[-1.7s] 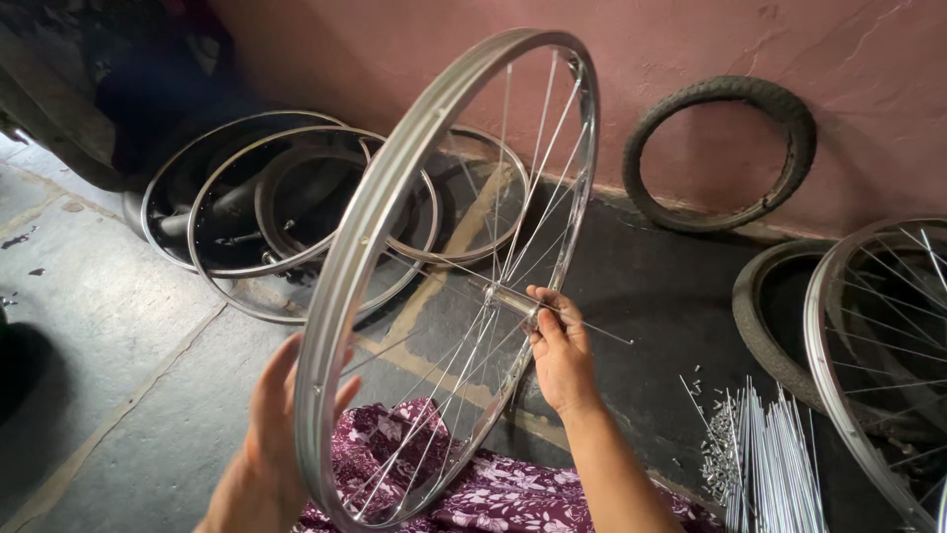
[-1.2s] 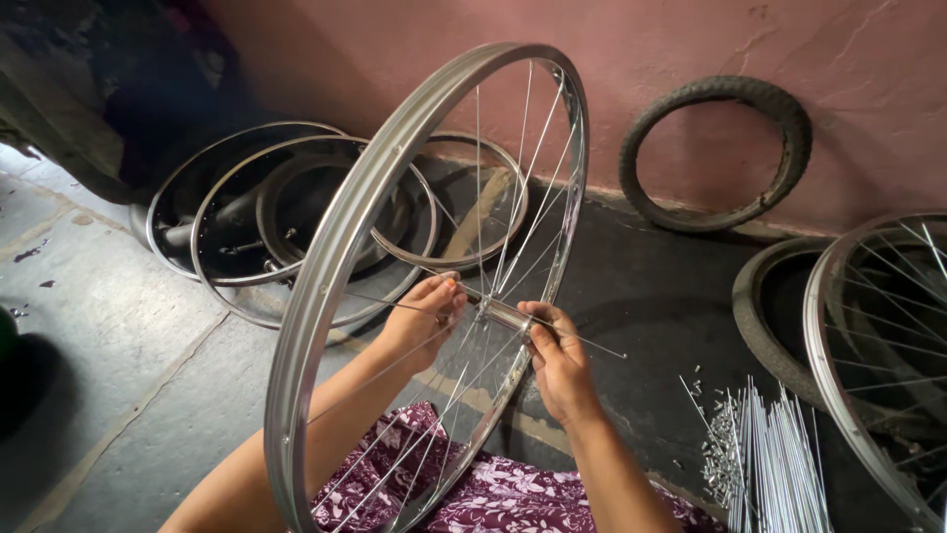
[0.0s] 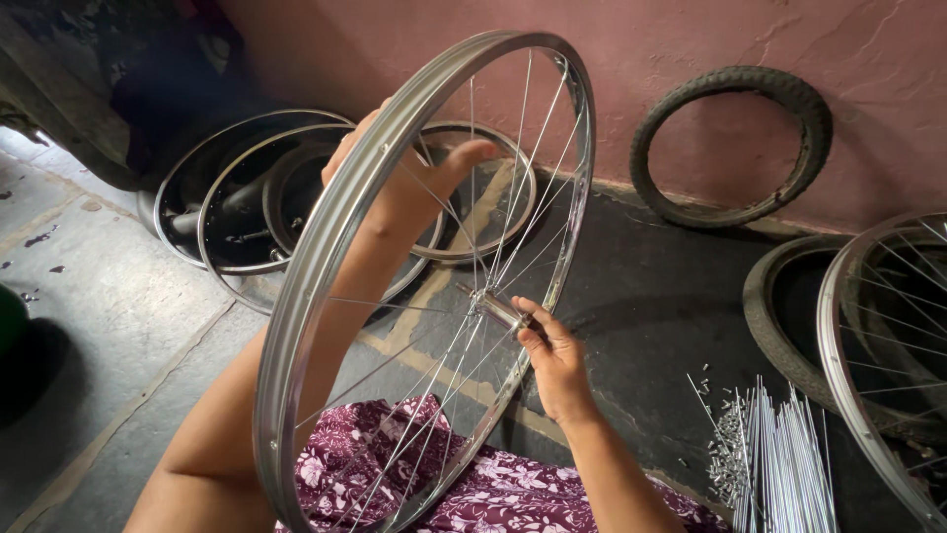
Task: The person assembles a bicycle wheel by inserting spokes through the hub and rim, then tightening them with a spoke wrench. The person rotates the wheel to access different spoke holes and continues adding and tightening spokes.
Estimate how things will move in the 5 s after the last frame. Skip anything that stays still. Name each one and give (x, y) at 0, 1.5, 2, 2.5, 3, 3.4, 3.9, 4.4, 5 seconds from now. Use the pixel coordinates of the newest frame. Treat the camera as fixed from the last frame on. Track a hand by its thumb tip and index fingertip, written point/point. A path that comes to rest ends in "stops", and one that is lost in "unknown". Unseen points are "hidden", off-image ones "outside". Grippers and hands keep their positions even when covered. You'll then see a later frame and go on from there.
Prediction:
partly laced silver bicycle wheel: (438, 287) (479, 267) (492, 265) (410, 284) (420, 285) (457, 274) (521, 289) (536, 289) (554, 288)
left hand: (485, 149)/(415, 123) (341, 395)/(360, 308) (361, 426)/(396, 338) (260, 428)/(277, 410) (307, 439)/(312, 429) (396, 393)/(414, 361) (554, 414)/(552, 394) (539, 400)/(567, 392) (559, 392)/(577, 388)
right hand: (521, 333)/(519, 306) (543, 319)/(536, 317) (546, 323)/(538, 317) (729, 352)/(723, 342) (690, 448)/(690, 439) (675, 378)/(674, 376) outside outside outside

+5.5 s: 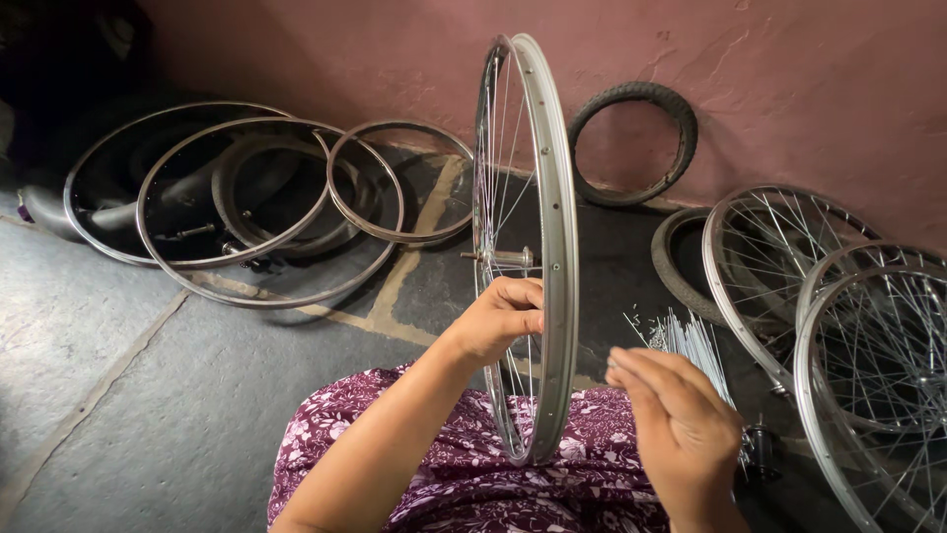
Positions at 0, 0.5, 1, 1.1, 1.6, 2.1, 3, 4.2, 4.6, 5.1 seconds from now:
right hand: (624, 379)/(624, 358) (577, 340)/(566, 314) (562, 332)/(566, 319) (562, 333)/(566, 319) (550, 348)/(551, 332) (580, 349)/(594, 314) (564, 438)/(552, 406) (565, 438)/(548, 407) (561, 440)/(545, 407) (557, 439)/(543, 410)

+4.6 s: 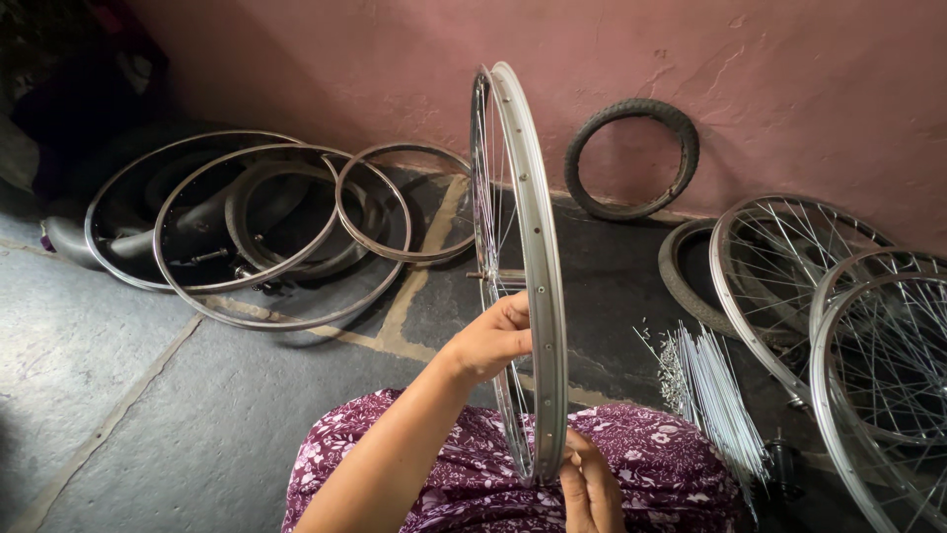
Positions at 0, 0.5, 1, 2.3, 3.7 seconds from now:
partly laced silver bicycle wheel: (518, 274) (516, 276) (515, 276) (464, 265) (414, 258)
left hand: (544, 338)/(555, 336) (544, 333)/(553, 341) (541, 331)/(552, 343) (484, 334)/(437, 257) (348, 437)/(315, 331)
right hand: (574, 459)/(557, 425) (570, 458)/(555, 427) (558, 462)/(545, 434) (463, 482)/(456, 458) (692, 408)/(696, 409)

